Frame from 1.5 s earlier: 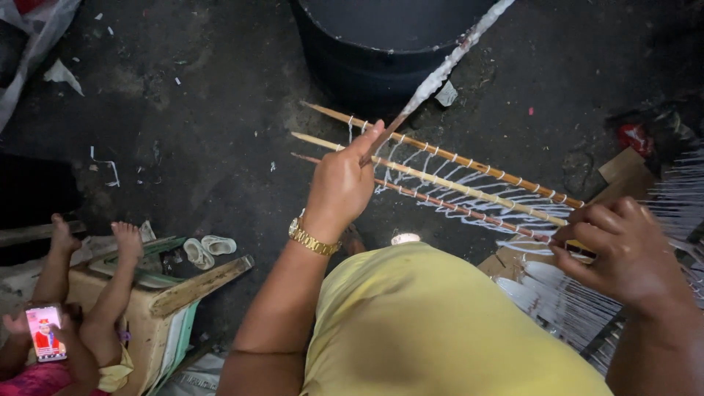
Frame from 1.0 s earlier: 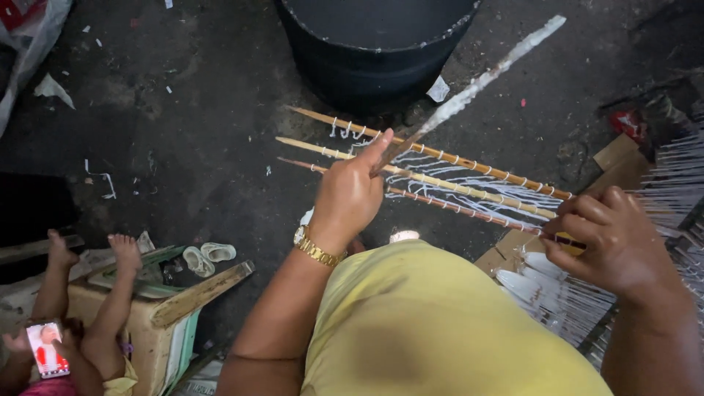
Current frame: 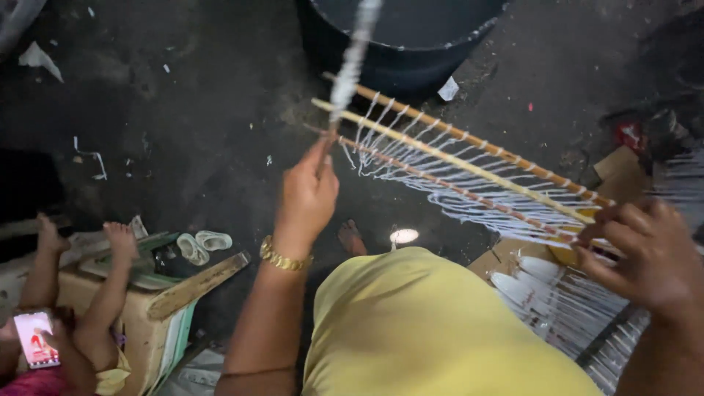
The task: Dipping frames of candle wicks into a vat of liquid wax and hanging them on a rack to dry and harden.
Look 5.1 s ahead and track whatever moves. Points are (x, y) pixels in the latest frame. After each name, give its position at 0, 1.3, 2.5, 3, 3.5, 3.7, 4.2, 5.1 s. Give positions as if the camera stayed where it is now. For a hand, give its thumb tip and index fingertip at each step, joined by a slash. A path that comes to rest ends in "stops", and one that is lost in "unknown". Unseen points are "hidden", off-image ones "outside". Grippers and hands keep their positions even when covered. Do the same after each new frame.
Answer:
bunch of three wooden rods with white wicks: (456, 163) (449, 15) outside outside outside outside outside outside
wax-coated wooden stick: (350, 72) outside outside (227, 58) (233, 170) (233, 152) (232, 131) (273, 70)
left hand: (327, 162)/(335, 132) outside outside (216, 92)/(226, 79) (251, 204)/(255, 199) (247, 183)/(250, 189) (249, 169)/(254, 164) (269, 112)/(268, 111)
right hand: (578, 251)/(584, 242) (596, 81)/(598, 61) outside outside (434, 21)/(434, 19) (425, 40)/(426, 37) outside outside

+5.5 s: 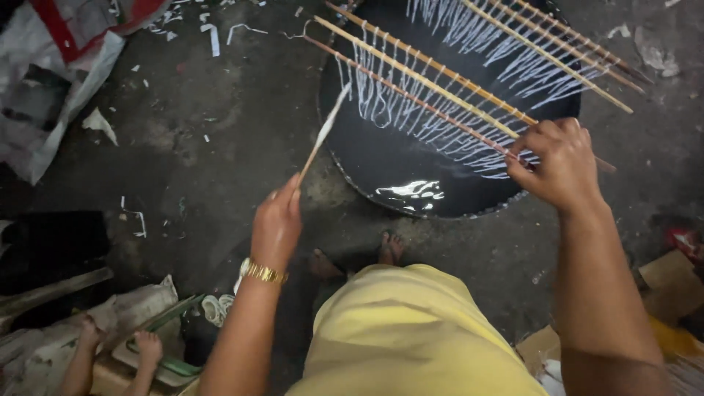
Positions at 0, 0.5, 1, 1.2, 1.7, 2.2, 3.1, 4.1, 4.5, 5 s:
bunch of three wooden rods with white wicks: (440, 92) (443, 101) (440, 101) (440, 98) (431, 100) (424, 104) stops
wax-coated wooden stick: (323, 134) (330, 105) (338, 101) (341, 103) (312, 109) (262, 183) (254, 269) (262, 268) (259, 269) (255, 265)
left hand: (295, 194)/(297, 175) (301, 161)/(300, 141) (307, 160)/(306, 139) (311, 159)/(310, 139) (289, 165)/(288, 149) (254, 241)/(256, 225) (251, 308)/(253, 305) (255, 309)/(259, 301) (253, 306)/(255, 305) (248, 305)/(251, 300)
right hand: (513, 159)/(515, 157) (516, 169)/(517, 165) (513, 168)/(515, 164) (511, 166)/(513, 161) (502, 166)/(502, 161) (489, 174)/(491, 170) (478, 173)/(478, 169) (474, 173)/(473, 168) (471, 173)/(472, 167) (465, 165)/(467, 161)

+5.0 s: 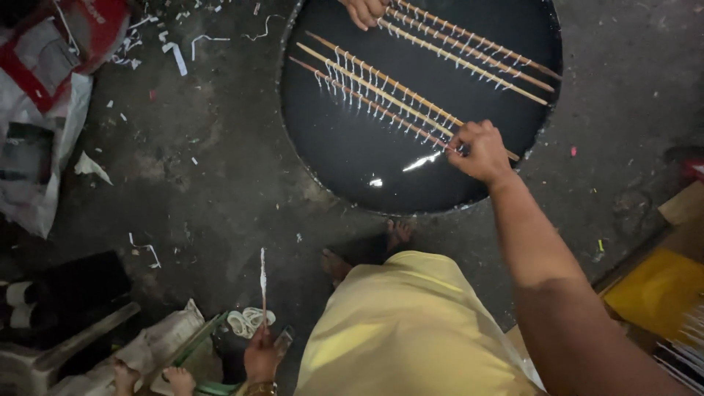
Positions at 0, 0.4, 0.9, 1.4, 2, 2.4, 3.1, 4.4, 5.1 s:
bunch of three wooden rods with white wicks: (394, 100) (396, 105) (426, 27) (401, 47) outside outside (470, 0) (558, 23) (581, 13)
wax-coated wooden stick: (263, 286) (258, 257) (307, 159) (440, 196) (447, 181) (427, 196) (438, 173) (501, 202) (426, 195)
left hand: (263, 326)/(266, 320) (262, 307)/(262, 298) (292, 228)/(297, 208) (380, 246)/(390, 223) (399, 219)/(408, 202) (374, 241)/(384, 225) (395, 212)/(404, 195) (429, 244)/(441, 221) (378, 230)/(386, 227)
right hand: (452, 153)/(453, 148) (452, 154)/(453, 150) (563, 107)/(560, 99) (509, 114)/(512, 110) (554, 104)/(560, 91) (569, 101)/(576, 84) (554, 107)/(566, 97) (638, 134)/(656, 123) (655, 119)/(675, 114)

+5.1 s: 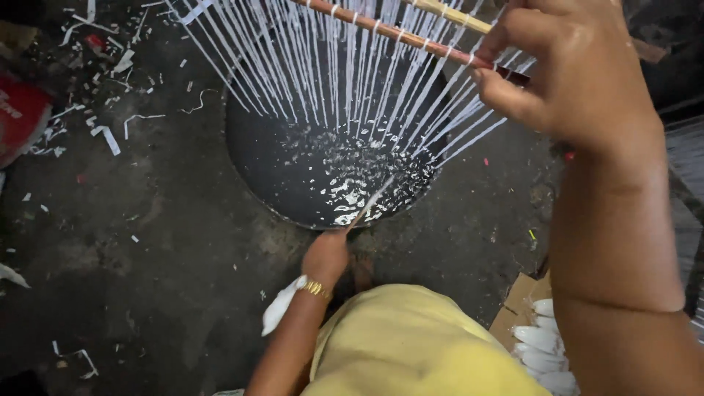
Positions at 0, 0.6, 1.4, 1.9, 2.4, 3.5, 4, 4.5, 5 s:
bunch of three wooden rods with white wicks: (418, 15) (380, 16) (390, 12) (398, 14) (403, 4) outside (435, 3) (419, 3) (399, 1)
wax-coated wooden stick: (371, 202) (413, 152) (392, 195) (411, 171) (377, 199) (321, 153) (296, 179) (271, 87) (304, 144)
left hand: (336, 244)/(343, 240) (369, 207)/(373, 183) (349, 258)/(354, 234) (381, 224)/(383, 204) (343, 241)/(349, 238) (302, 207)/(302, 196) (274, 238)/(280, 233) (261, 174)/(255, 151) (288, 198)/(286, 188)
right hand: (481, 71)/(489, 64) (455, 75)/(463, 64) (459, 64)/(460, 56) (456, 59)/(462, 53) (471, 60)/(475, 49) (526, 71)/(532, 49) (514, 54)/(519, 35) (508, 63)/(518, 45) (522, 66)/(531, 46)

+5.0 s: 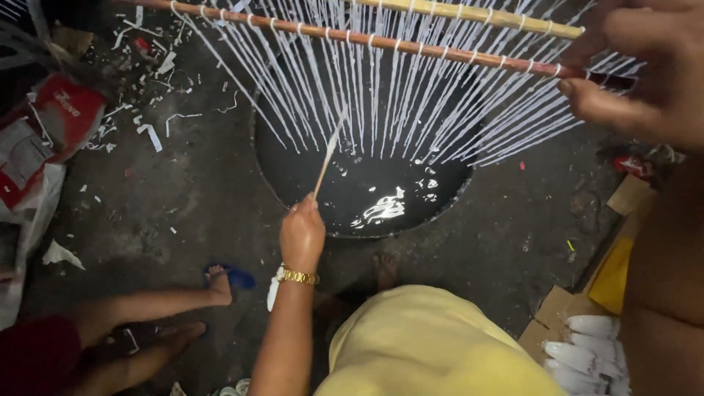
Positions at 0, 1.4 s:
bunch of three wooden rods with white wicks: (429, 17) outside
wax-coated wooden stick: (330, 152) (481, 238)
left hand: (312, 205)/(311, 194) (426, 290)/(432, 276)
right hand: (562, 85)/(574, 64) outside

